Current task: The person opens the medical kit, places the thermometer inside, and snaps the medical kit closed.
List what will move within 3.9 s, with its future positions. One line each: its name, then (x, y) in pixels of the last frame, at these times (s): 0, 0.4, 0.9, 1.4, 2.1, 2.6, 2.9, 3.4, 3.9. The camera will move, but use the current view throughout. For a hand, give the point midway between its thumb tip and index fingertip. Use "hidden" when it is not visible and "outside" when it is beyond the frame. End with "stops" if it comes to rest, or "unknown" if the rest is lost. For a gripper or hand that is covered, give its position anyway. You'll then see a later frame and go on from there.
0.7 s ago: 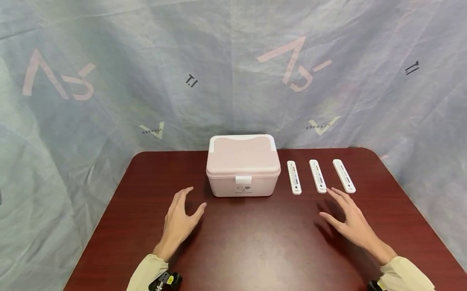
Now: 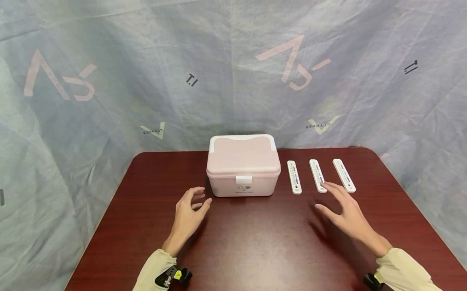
left hand: (209, 195) (212, 193) (218, 191) (223, 189) (231, 185) (232, 182) (235, 181) (237, 179) (240, 179)
right hand: (320, 197) (316, 194) (310, 189) (305, 184) (296, 175) (286, 170) (280, 166) (271, 165) (271, 167)

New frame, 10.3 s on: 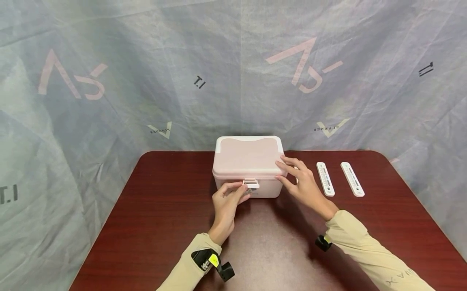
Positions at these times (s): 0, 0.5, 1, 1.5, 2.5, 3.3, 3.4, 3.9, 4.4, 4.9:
left hand: (245, 186) (246, 188) (246, 189) (245, 190) (238, 189) (216, 175) (215, 173) (215, 167) (219, 170) (220, 171)

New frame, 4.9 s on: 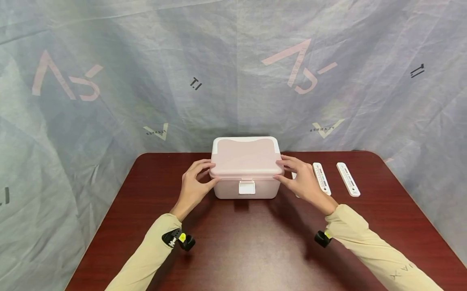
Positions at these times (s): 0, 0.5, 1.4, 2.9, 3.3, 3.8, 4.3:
left hand: (217, 172) (218, 170) (217, 167) (216, 158) (216, 156) (216, 153) (216, 150)
right hand: (277, 170) (277, 168) (278, 167) (280, 158) (281, 156) (281, 153) (280, 150)

